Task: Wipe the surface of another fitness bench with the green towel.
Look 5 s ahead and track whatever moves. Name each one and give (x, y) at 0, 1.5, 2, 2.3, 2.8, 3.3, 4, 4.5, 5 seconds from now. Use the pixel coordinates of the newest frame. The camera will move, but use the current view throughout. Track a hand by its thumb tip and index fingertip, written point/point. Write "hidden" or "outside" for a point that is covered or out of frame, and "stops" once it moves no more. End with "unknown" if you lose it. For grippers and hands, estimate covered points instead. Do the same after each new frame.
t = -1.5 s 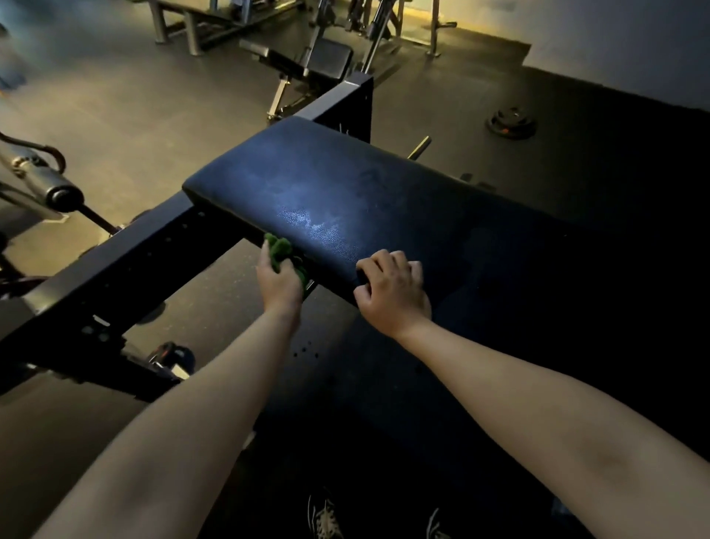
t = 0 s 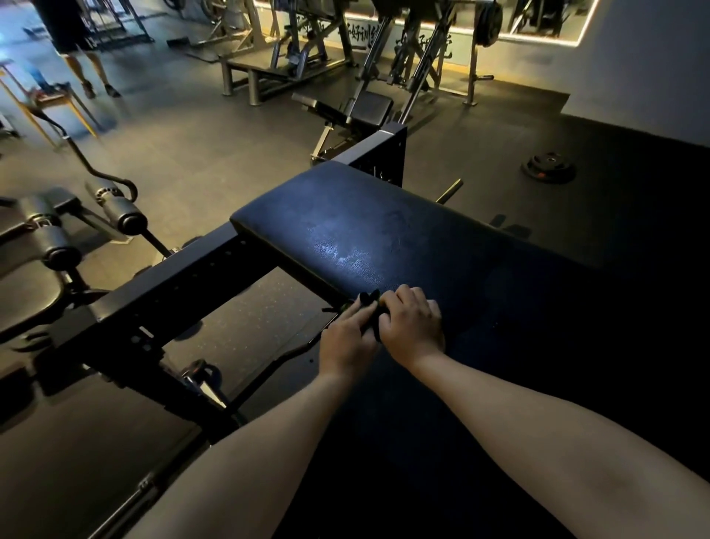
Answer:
green towel: (369, 302) (362, 306) (429, 347) (394, 304) (454, 360) (406, 335) (448, 325) (502, 310) (446, 345)
left hand: (372, 325)/(379, 299) (378, 323)/(372, 296) (424, 387)/(431, 352) (391, 330)/(397, 301) (434, 412)/(460, 373) (425, 387)/(412, 329) (462, 370)/(435, 307) (434, 361)/(409, 321) (422, 372)/(410, 324)
right hand: (386, 315)/(386, 313) (435, 370)/(445, 334) (443, 374)/(446, 339) (448, 367)/(449, 347) (484, 356)/(463, 338) (479, 354)/(460, 341) (458, 353)/(463, 314) (486, 320)/(499, 304) (441, 374)/(422, 356)

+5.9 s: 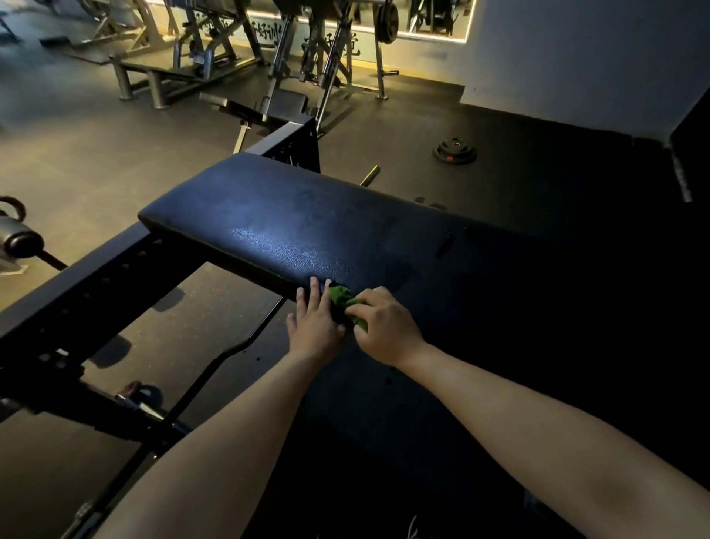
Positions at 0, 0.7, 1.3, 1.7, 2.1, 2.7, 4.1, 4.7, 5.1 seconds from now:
green towel: (346, 301) (360, 302) (371, 283) (371, 266) (393, 238) (386, 212) (388, 187) (422, 199) (408, 192)
left hand: (344, 320)/(325, 279) (349, 316)/(328, 280) (343, 301)/(329, 282) (361, 275)/(347, 251) (365, 266)/(351, 248) (370, 257)/(353, 238) (387, 242)/(368, 226) (388, 230)/(373, 213) (389, 230)/(375, 210)
right hand: (361, 324)/(350, 315) (370, 334)/(367, 326) (362, 311)/(367, 291) (380, 284)/(366, 267) (396, 247)/(384, 239) (390, 229)/(377, 223) (393, 203)/(382, 192) (426, 200)/(418, 191) (417, 206)/(407, 198)

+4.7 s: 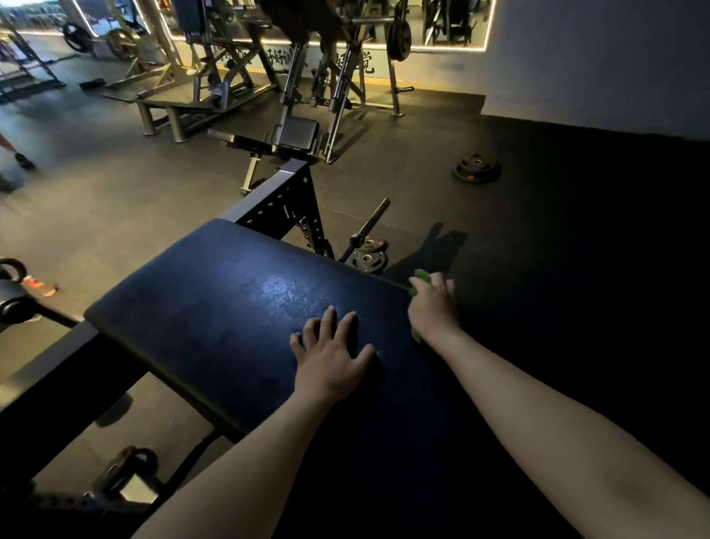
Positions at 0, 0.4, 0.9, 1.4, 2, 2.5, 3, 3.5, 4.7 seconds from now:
green towel: (419, 289) (400, 282) (377, 293) (444, 316) (405, 335) (419, 322) (487, 323) (512, 322) (469, 328)
left hand: (370, 345)/(353, 313) (371, 344)/(356, 310) (374, 354)/(369, 319) (373, 361)/(374, 328) (395, 364)/(402, 325) (410, 324)/(421, 336) (423, 357)/(419, 329) (446, 384)/(410, 343) (448, 389)/(412, 342)
right hand: (423, 293)/(414, 276) (411, 303)/(400, 288) (382, 316)/(378, 292) (440, 341)/(435, 324) (398, 341)/(404, 314) (427, 327)/(421, 305) (497, 333)/(481, 322) (526, 340)/(506, 319) (501, 347)/(475, 333)

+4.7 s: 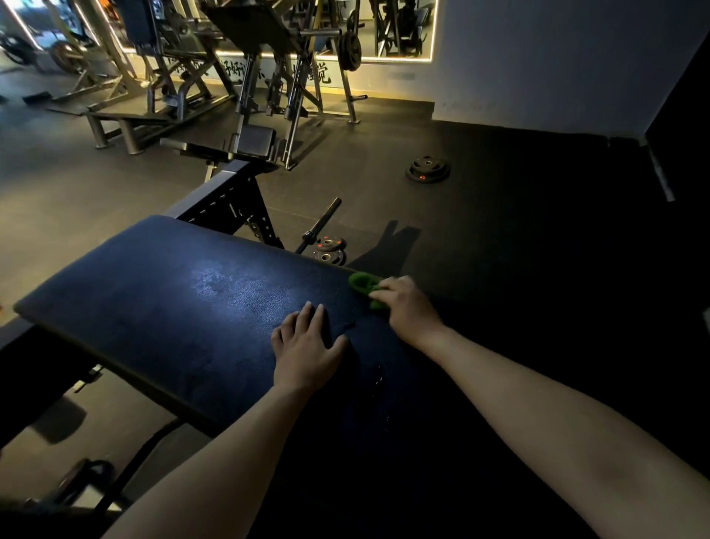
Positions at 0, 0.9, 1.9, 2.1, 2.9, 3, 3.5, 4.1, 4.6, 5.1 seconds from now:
green towel: (368, 287) (419, 282) (356, 301) (432, 281) (366, 299) (334, 318) (365, 291) (338, 308) (275, 355) (330, 326)
left hand: (344, 334)/(321, 303) (343, 332)/(320, 301) (345, 336)/(323, 302) (346, 336)/(323, 303) (322, 374)/(292, 334) (323, 374)/(292, 336) (322, 370)/(292, 337) (315, 390)/(287, 341) (301, 402)/(272, 346) (302, 404)/(273, 346)
right hand: (394, 300)/(375, 291) (424, 294)/(408, 281) (379, 320)/(356, 310) (433, 293)/(422, 279) (377, 324)/(356, 312) (346, 341)/(323, 332) (350, 327)/(364, 309) (361, 327)/(347, 315) (298, 379)/(273, 365) (342, 347)/(326, 328)

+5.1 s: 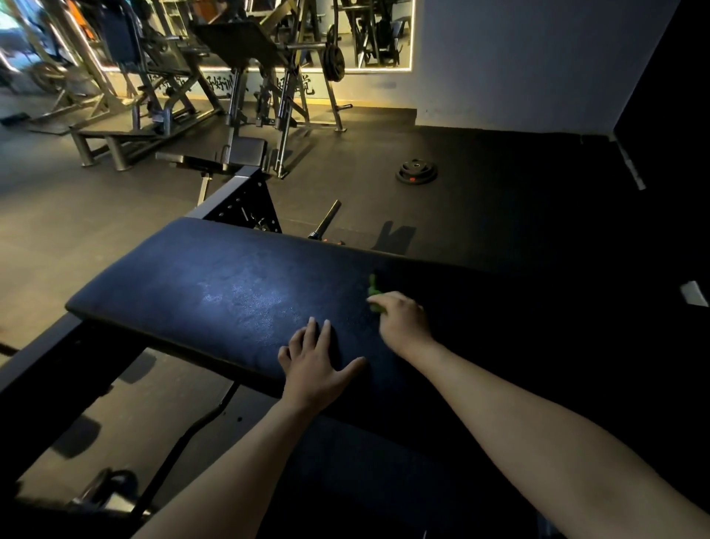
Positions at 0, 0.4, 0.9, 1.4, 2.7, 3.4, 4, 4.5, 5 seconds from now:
green towel: (375, 296) (300, 342) (295, 336) (318, 316) (231, 349) (206, 375) (262, 393) (248, 384) (316, 414)
left hand: (364, 358)/(326, 317) (319, 372)/(286, 333) (304, 392)/(262, 356) (277, 402)/(255, 355) (265, 361)/(236, 333) (227, 362)/(206, 360) (276, 402)/(273, 391) (272, 383)/(265, 381) (338, 424)/(337, 423)
right hand: (389, 312)/(370, 298) (322, 359)/(303, 356) (300, 359)/(284, 355) (316, 345)/(308, 335) (304, 374)/(302, 358) (303, 377)/(303, 365) (302, 379)/(303, 366) (305, 388)/(301, 370) (348, 412)/(337, 380)

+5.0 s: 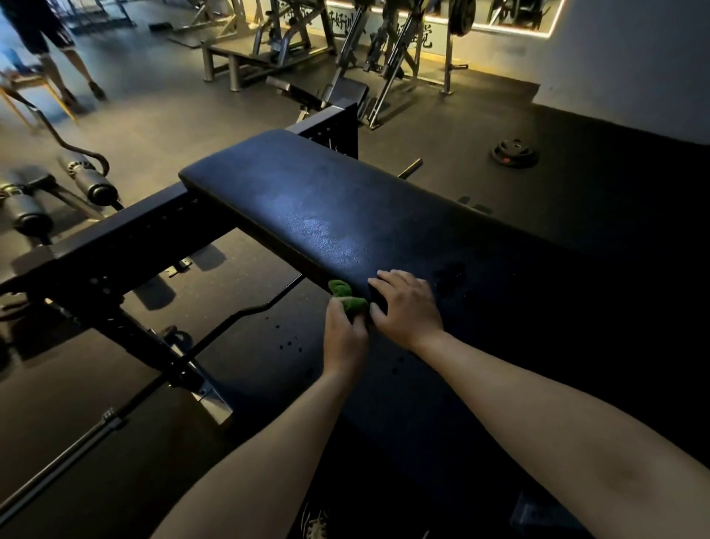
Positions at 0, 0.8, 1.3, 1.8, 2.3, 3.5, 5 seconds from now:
green towel: (347, 297) (371, 288) (375, 250) (391, 246) (425, 230) (357, 301) (345, 285)
left hand: (362, 311)/(361, 309) (373, 326)/(379, 291) (374, 259)/(376, 247) (367, 288)/(347, 257) (372, 299)/(345, 257) (354, 305)/(344, 259) (351, 305)/(341, 294)
right hand: (373, 306)/(372, 281) (391, 297)/(383, 289) (377, 278)/(369, 252) (400, 259)/(388, 245) (429, 248)/(423, 227) (354, 314)/(354, 315) (398, 321)/(390, 302)

